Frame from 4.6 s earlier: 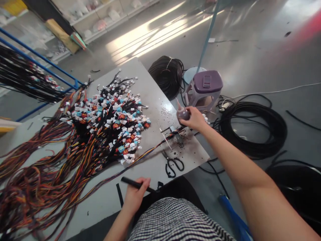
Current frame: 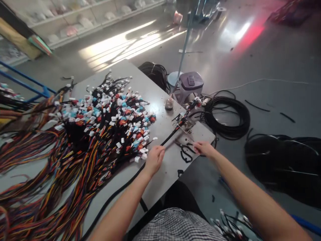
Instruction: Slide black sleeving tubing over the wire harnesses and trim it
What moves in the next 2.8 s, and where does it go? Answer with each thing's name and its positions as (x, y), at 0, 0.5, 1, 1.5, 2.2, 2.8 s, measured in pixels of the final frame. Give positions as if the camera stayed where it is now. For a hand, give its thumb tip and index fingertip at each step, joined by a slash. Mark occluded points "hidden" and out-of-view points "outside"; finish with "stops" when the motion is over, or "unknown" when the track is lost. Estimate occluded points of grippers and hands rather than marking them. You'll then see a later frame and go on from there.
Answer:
black scissors: (186, 151) (186, 151) (186, 151) (186, 151) (189, 154) (187, 138)
black sleeving tube: (140, 171) (170, 137) (122, 187) (147, 164) (168, 144) (167, 158)
multicolored wire harness: (187, 114) (187, 111) (201, 99) (194, 104) (183, 117) (177, 119)
metal clamp lever: (187, 135) (175, 149) stops
left hand: (161, 151)/(164, 149) (182, 115)/(182, 126) (184, 119)/(180, 128) (181, 119)/(178, 129) (178, 117)/(180, 129) (173, 119)/(175, 131)
right hand: (191, 145)/(194, 150) (188, 130)/(188, 135) (195, 92)/(199, 95) (193, 98)/(193, 105) (190, 156)/(193, 154) (179, 134)/(185, 142)

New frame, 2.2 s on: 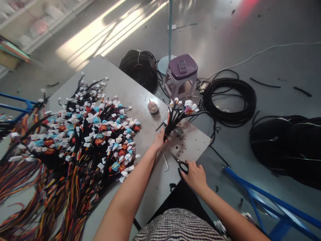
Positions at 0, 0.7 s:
black scissors: (182, 165) (176, 151)
black sleeving tube: (156, 159) (154, 179)
multicolored wire harness: (172, 123) (164, 127)
left hand: (163, 127)/(168, 140) (156, 131)/(162, 144)
right hand: (182, 168)/(186, 164) (165, 149)/(174, 156)

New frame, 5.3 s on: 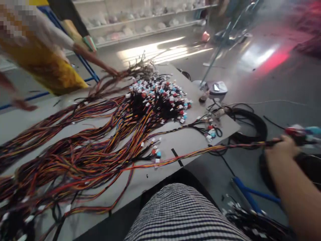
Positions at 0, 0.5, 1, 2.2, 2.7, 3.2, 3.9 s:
multicolored wire harness: hidden (237, 113) (228, 98) (216, 105) (212, 109) stops

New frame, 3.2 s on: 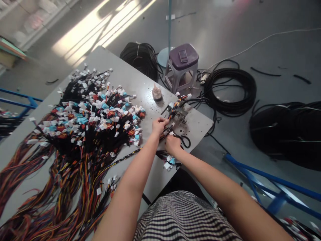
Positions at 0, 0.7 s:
right hand: (168, 141)/(168, 140) (180, 143)/(179, 149)

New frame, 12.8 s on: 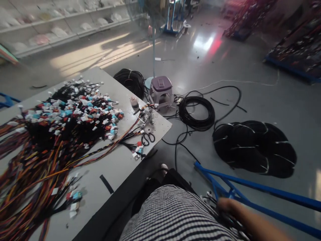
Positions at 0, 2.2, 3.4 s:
black sleeving tube: hidden (165, 184) (165, 177)

